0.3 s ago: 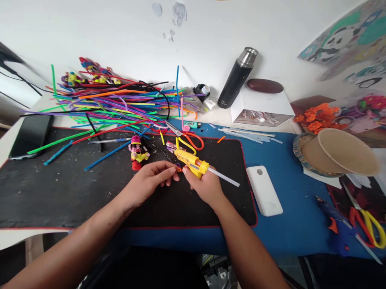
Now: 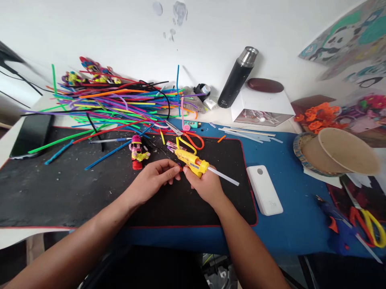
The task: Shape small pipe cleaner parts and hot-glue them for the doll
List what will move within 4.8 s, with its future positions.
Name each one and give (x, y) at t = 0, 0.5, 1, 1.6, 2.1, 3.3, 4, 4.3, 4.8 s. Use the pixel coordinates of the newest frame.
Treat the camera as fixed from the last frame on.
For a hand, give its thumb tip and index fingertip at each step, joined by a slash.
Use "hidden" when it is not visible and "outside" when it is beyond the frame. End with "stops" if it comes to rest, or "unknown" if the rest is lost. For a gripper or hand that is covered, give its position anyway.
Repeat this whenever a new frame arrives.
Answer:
left hand: (184, 168)/(179, 176) (184, 167)/(178, 175) (184, 172)/(182, 175) (185, 170)/(178, 177) (175, 177)/(174, 176) (118, 175)/(115, 192) (183, 166)/(180, 172) (186, 166)/(181, 175) (187, 166)/(179, 176)

